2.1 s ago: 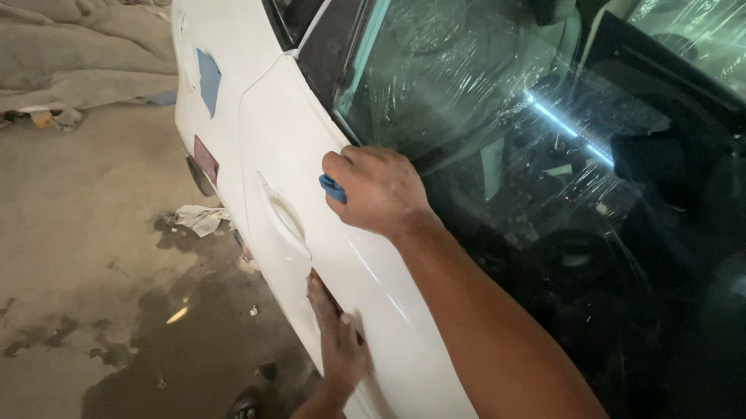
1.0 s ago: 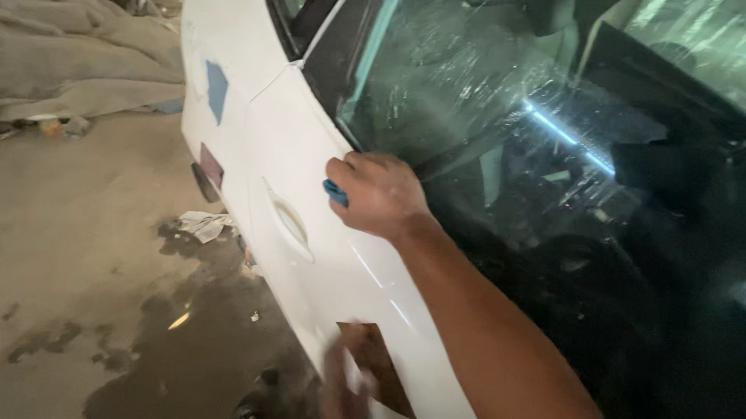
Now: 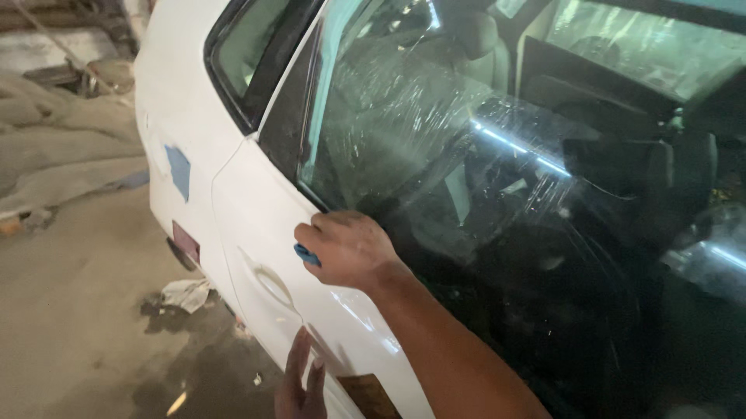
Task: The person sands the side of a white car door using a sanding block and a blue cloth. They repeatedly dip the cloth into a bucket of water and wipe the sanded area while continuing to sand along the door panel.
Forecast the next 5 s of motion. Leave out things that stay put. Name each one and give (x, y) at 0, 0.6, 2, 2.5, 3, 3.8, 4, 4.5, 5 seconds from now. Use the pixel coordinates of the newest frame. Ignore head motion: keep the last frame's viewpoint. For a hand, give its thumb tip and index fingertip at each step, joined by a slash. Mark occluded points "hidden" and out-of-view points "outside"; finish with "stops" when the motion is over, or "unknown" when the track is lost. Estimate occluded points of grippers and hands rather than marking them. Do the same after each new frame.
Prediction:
blue cloth: (307, 254) outside outside outside outside (329, 248) (330, 255) (324, 254) (329, 265)
brown sandpaper sheet: (371, 398) (371, 398) (371, 398) (371, 398) (371, 398) outside outside (372, 414) (303, 341)
left hand: (317, 358)/(300, 334) (361, 346)/(384, 296) unknown
right hand: (311, 256)/(312, 242) (471, 415)/(488, 405) outside outside outside outside outside (369, 397)/outside (286, 326)/(324, 368)

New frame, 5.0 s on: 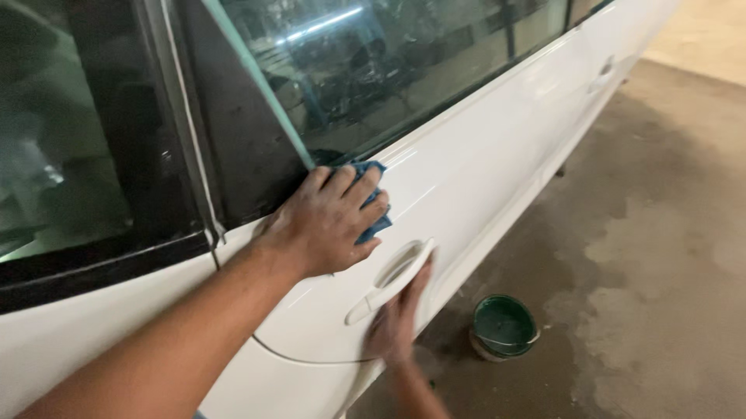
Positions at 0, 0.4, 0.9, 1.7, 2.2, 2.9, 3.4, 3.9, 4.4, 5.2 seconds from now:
blue cloth: (369, 200) (373, 195) (379, 192) (389, 187) (390, 186) (384, 190) (380, 239) (385, 236) stops
brown sandpaper sheet: (400, 281) (348, 332) (355, 347) (419, 395) (436, 383) (453, 369) (325, 362) (326, 360) (340, 350) hidden
left hand: (374, 244)/(381, 197) (379, 238)/(384, 193) (384, 235)/(389, 193) (392, 229)/(393, 193) (394, 230)/(395, 191) (393, 232)/(393, 195) (378, 245)/(374, 225) (381, 246)/(378, 224) stops
right hand: (400, 277)/(430, 249) (328, 328)/(386, 291) (330, 374)/(347, 337) (436, 408)/(434, 379) (449, 387)/(447, 374) (446, 354)/(465, 361) (314, 354)/(354, 317) (310, 355)/(358, 313) (326, 339)/(374, 302) (280, 385)/(321, 332)

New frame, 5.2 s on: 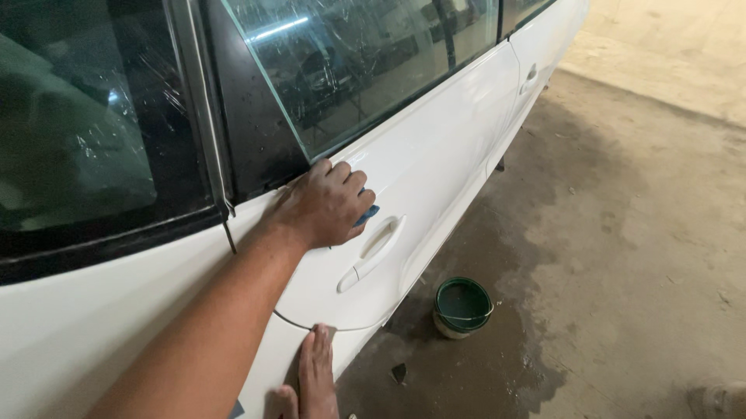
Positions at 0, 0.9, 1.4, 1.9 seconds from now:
blue cloth: (366, 214) (368, 214) (359, 194) (357, 183)
brown sandpaper sheet: hidden (314, 341) (332, 254) hidden
left hand: (362, 225)/(359, 201) (362, 225)/(356, 205) (364, 200)/(349, 187) (370, 179)/(352, 170)
right hand: (276, 358)/(312, 305) (292, 338)/(330, 294) (316, 249)/(354, 219) (296, 266)/(344, 229)

